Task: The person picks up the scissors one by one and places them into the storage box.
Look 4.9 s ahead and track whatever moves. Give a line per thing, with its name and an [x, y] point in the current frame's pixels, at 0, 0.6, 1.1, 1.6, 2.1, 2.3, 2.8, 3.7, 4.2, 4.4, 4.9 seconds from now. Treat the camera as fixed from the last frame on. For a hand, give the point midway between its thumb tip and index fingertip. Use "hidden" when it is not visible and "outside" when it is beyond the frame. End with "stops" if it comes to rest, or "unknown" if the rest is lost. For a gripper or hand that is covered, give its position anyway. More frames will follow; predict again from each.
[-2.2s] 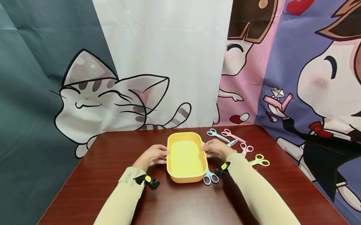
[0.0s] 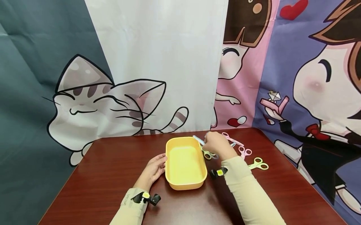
yellow storage box: [186, 163] [186, 163] [186, 163] [186, 163] [186, 163] [186, 163] [186, 163] [178, 165] stops
blue scissors: [198, 163] [184, 147] [184, 152] [183, 154] [179, 157] stops
yellow-green scissors: [205, 153] [205, 153] [205, 153] [205, 153] [205, 153] [205, 153] [205, 153] [203, 153] [203, 153] [203, 153] [206, 140]

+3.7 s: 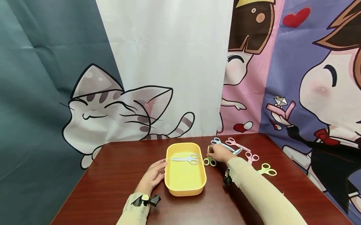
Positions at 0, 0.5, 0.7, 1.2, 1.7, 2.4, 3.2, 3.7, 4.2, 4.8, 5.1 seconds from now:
yellow-green scissors: [209, 157] [210, 158] [210, 158] [212, 145] [194, 141] [182, 162] [182, 168] stops
right hand: [209, 156] [211, 157] [210, 157] [213, 147] [196, 145] [186, 163] [184, 170] [184, 169] [194, 150] [227, 146] [232, 149]

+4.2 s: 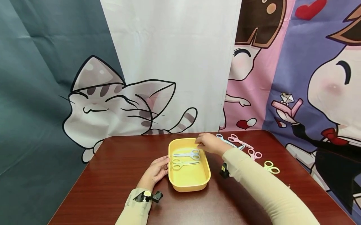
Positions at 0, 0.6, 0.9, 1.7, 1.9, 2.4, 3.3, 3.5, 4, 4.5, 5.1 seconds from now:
blue scissors: [225, 141] [225, 141] [225, 141] [222, 141] [218, 141] [212, 145] [211, 152] [211, 151] [211, 152] [217, 146] [197, 147]
right hand: [197, 147] [230, 143] [235, 146] [229, 148] [225, 149] [216, 154] [211, 151] [209, 153] [211, 153] [218, 146] [198, 149]

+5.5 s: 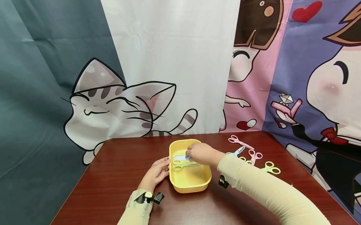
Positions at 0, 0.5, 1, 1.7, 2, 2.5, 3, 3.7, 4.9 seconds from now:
blue scissors: [187, 157] [188, 172] [190, 174] [186, 175] stops
pink scissors: [240, 142] [240, 142] [240, 142] [240, 142] [240, 142] [239, 141] [239, 141] [236, 139] [195, 161]
right hand: [188, 160] [190, 174] [190, 177] [209, 146] [233, 142] [242, 143] [243, 143] [239, 142] [200, 162]

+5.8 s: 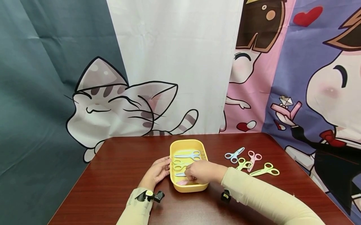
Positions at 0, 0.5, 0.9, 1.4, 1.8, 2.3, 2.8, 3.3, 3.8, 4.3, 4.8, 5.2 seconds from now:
pink scissors: [253, 160] [253, 160] [253, 160] [253, 160] [253, 160] [253, 160] [253, 160] [253, 160] [257, 163] [257, 162] [259, 160] [262, 159]
right hand: [190, 182] [193, 183] [192, 183] [189, 183] [188, 184] [191, 175] [218, 149] [247, 158] [256, 162] [256, 162] [259, 158] [261, 156]

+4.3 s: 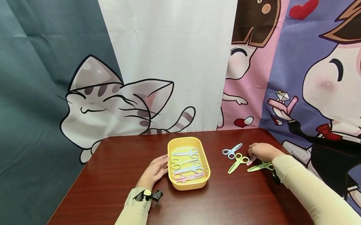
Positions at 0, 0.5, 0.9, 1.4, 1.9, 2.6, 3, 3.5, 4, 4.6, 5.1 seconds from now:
pink scissors: [254, 157] [256, 156] [259, 155] [251, 147] [225, 144] [191, 158] [187, 170] [188, 178] [188, 178] [188, 179] [191, 178]
right hand: [254, 157] [257, 154] [258, 152] [251, 147] [227, 146] [194, 160] [189, 173] [191, 179] [189, 179] [189, 180] [195, 163]

